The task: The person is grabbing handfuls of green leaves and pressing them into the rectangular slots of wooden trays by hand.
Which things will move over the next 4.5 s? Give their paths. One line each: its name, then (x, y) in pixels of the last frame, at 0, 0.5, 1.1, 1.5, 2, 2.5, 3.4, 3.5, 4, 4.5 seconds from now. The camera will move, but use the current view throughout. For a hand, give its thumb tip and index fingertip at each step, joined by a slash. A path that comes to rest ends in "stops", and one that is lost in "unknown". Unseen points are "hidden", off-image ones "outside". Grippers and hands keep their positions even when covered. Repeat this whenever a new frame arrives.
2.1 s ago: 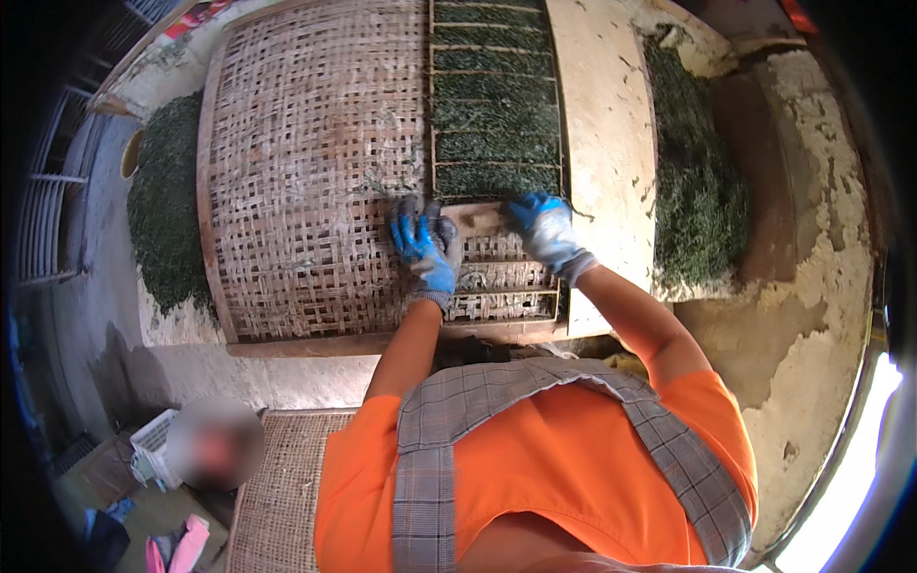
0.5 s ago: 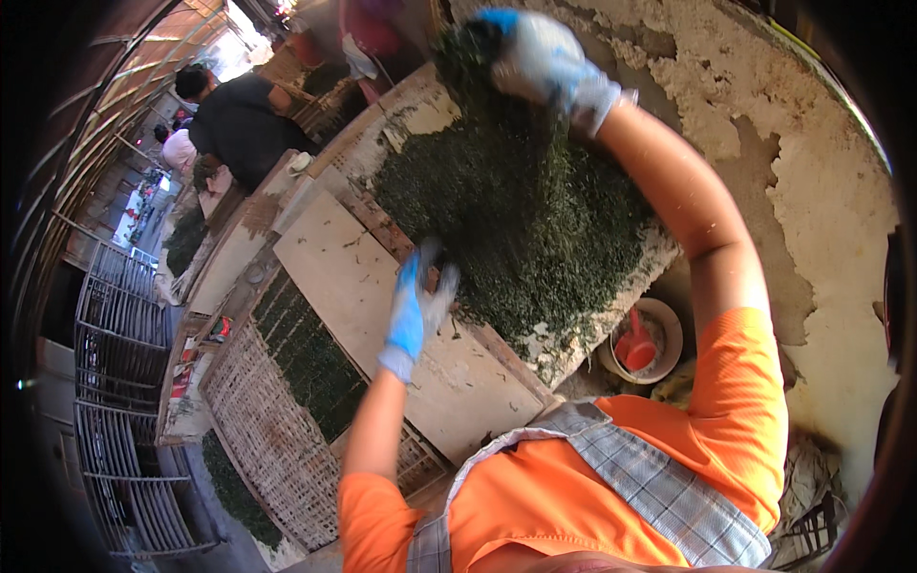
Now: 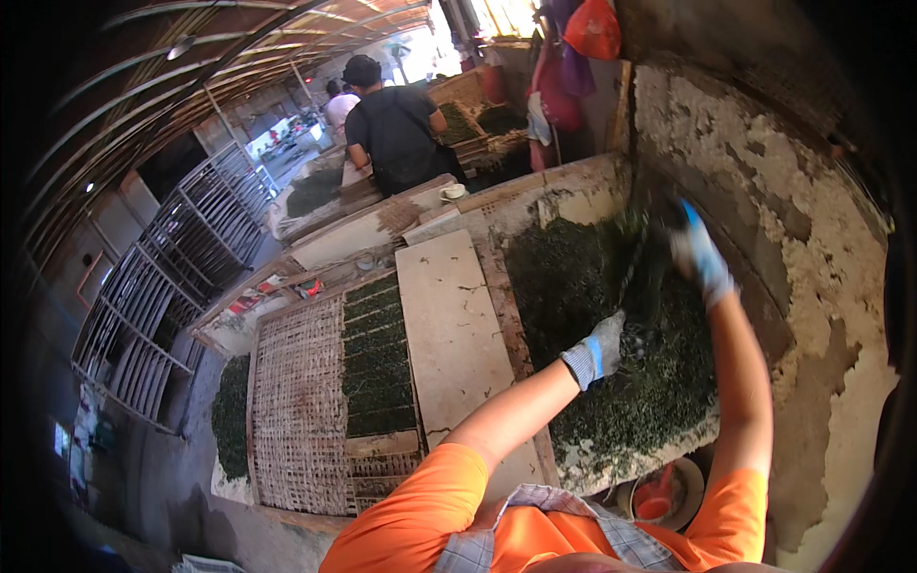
bunch of stringy green leaves: hidden hidden hidden (609, 346) (494, 193) (507, 280) (513, 255) (504, 210) (488, 276) (485, 329)
left hand: (627, 307)/(647, 312) (607, 244)/(626, 259) (620, 333)/(629, 332) (613, 319)/(624, 318) (491, 77)/(510, 83) (499, 212)/(516, 215) (495, 200)/(515, 196) (475, 147)/(503, 150) (482, 206)/(509, 199) (490, 295)/(509, 299)
right hand: (647, 227)/(655, 204) (635, 407)/(641, 388) (632, 282)/(632, 250) (588, 378)/(599, 345) (589, 418)/(593, 413) (566, 370)/(574, 368) (555, 391)/(553, 366) (570, 420)/(574, 395) (520, 298)/(544, 264) (552, 332)/(558, 335)

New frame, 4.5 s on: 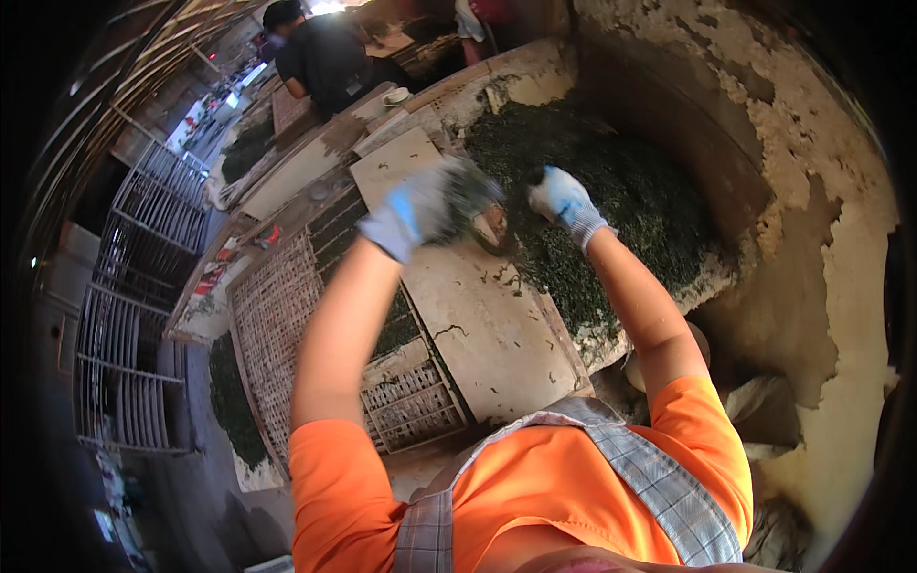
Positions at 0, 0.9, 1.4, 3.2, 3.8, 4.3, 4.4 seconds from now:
bunch of stringy green leaves: (470, 198) (497, 369) (445, 361) (452, 388) (398, 380) stops
left hand: (467, 160)/(488, 161) (489, 359)/(500, 357) (414, 394)/(411, 395) (434, 385)/(442, 387) (400, 383)/(395, 368) (376, 393)/(379, 387) (371, 401)/(368, 390)
right hand: (534, 197)/(539, 201) (506, 336)/(485, 318) (477, 338)/(485, 332) (547, 206)/(549, 203) (404, 379)/(388, 371) (420, 372)/(414, 368) (434, 358)/(428, 352)

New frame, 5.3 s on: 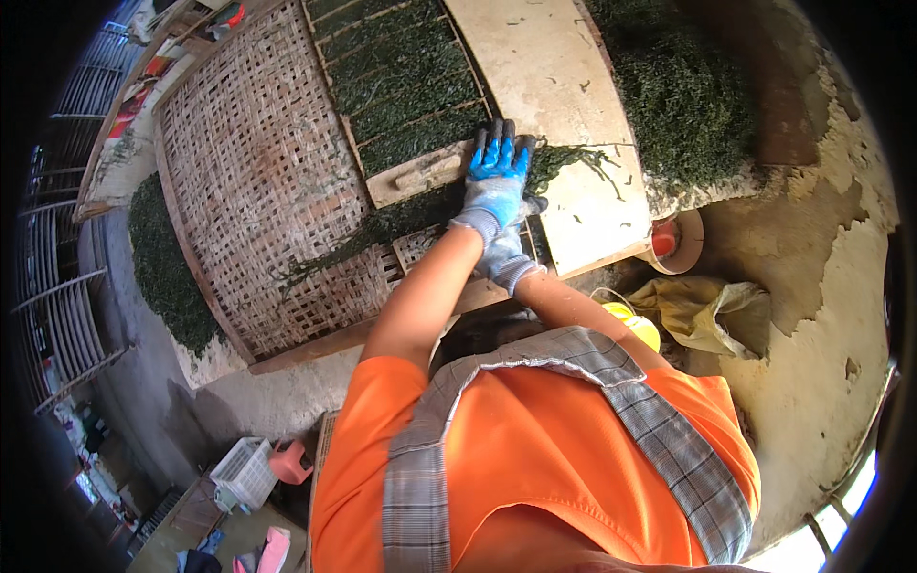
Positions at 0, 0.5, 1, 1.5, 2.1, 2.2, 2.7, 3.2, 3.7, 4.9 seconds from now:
wooden press block with handle: (427, 172) (427, 172) (427, 172) (427, 172) (427, 172) (427, 172) (427, 172) (460, 200) (454, 208) (454, 208)
bunch of stringy green leaves: (437, 209) (455, 200) (432, 205) (385, 223) (446, 198) (453, 195) (440, 202) hidden hidden hidden
left hand: (540, 194)/(534, 137) (421, 204)/(414, 185) (344, 240)/(334, 226) (482, 245)/(447, 223) (450, 229)/(427, 210) (459, 234)/(437, 214) (462, 229)/(458, 194) (408, 217)/(395, 204) (558, 136)/(552, 117) (731, 46)/(735, 36)
right hand: (463, 212)/(465, 192) (460, 232)/(468, 209) (491, 178)/(500, 188) (389, 200)/(373, 195) (483, 175)/(482, 164) (516, 163)/(515, 151) (460, 159)/(449, 140) (460, 199)/(460, 195) (639, 134)/(656, 119) unknown

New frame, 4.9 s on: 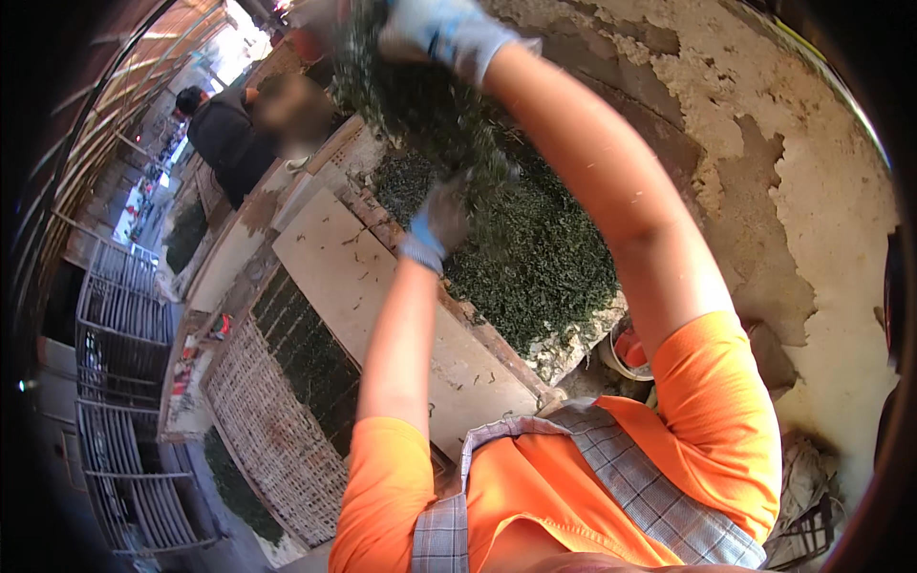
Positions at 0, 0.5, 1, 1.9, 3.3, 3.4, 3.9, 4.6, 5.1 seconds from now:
bunch of stringy green leaves: (401, 79) (474, 228) (306, 111) (388, 460) (411, 469) (417, 474) (417, 468) (406, 448) (401, 453)
left hand: (480, 188)/(487, 163) (461, 194)/(484, 196) (282, 45)/(307, 15) (334, 480)/(328, 475) (450, 447)/(452, 450) (452, 445)/(454, 447) (439, 422)/(448, 433) (407, 452)/(393, 436) (390, 465)/(384, 455)
right hand: (402, 53)/(399, 46) (494, 271)/(471, 233) (522, 323)/(523, 309) (410, 438)/(417, 427) (433, 199)/(431, 197) (456, 195)/(452, 189) (454, 200)/(451, 199) (412, 440)/(402, 438) (417, 460)/(415, 437)

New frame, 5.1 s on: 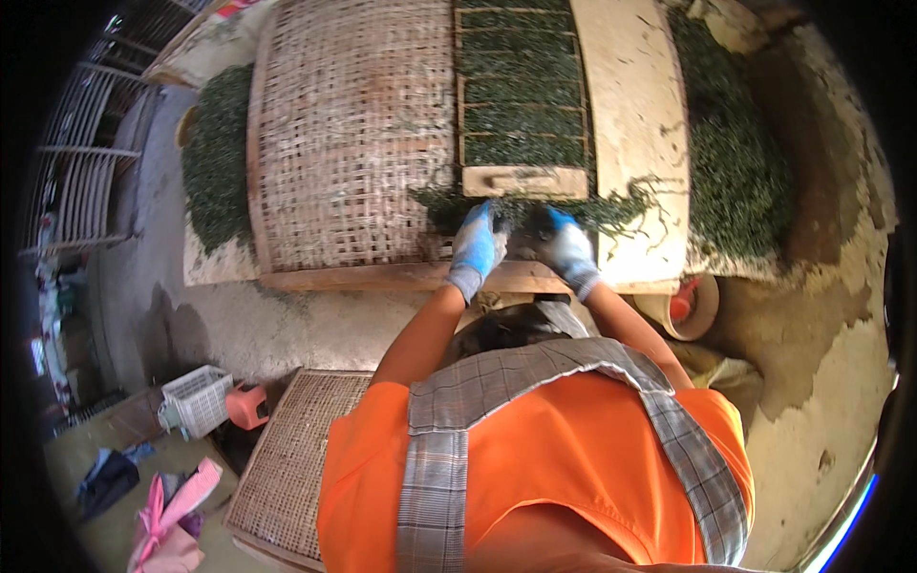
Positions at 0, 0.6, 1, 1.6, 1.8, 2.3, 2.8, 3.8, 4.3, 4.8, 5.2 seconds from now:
left hand: (496, 217)/(496, 202) (500, 235)/(498, 212) (515, 231)/(518, 207) (495, 240)/(500, 209) (484, 231)/(476, 210) (582, 239)/(598, 232) (452, 205)/(450, 187) (475, 253)/(476, 226) (526, 244)/(515, 231) (512, 242)/(502, 226) (482, 216)/(464, 197)
right hand: (533, 234)/(545, 209) (554, 243)/(543, 218) (559, 241)/(557, 216) (526, 262)/(521, 227) (528, 242)/(552, 209) (521, 253)/(527, 238) (517, 244)/(526, 220) (542, 235)/(541, 232) (462, 226)/(458, 198) (549, 214)/(545, 201) (548, 185)/(550, 171)

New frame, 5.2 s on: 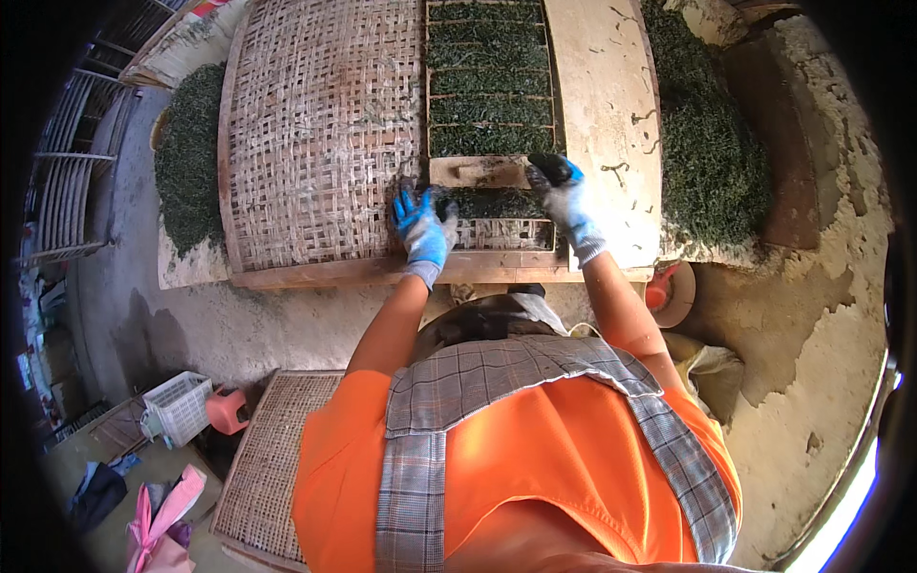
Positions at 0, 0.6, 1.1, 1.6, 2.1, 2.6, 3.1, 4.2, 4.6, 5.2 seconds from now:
wooden press block with handle: (490, 172) (488, 196) stops
bunch of stringy green leaves: hidden hidden hidden (689, 108) (809, 91) (736, 122) (720, 142) (630, 188) (468, 231) (508, 233)
left hand: (454, 207)/(436, 188) (456, 196)/(454, 191) (605, 183)/(602, 186) (597, 172)/(595, 190) (641, 161)/(633, 154) (745, 129)/(753, 138) (731, 122)/(738, 129) (624, 216)/(629, 221) (408, 224)/(414, 220) (452, 229)/(414, 201)
right hand: (520, 174)/(522, 161) (500, 206)/(495, 191) (681, 194)/(706, 191) (695, 119)/(694, 110) (820, 107)/(818, 83) (750, 115)/(746, 107) (693, 174)/(700, 143) (640, 173)/(619, 154) (521, 222)/(516, 212) (607, 218)/(604, 236)

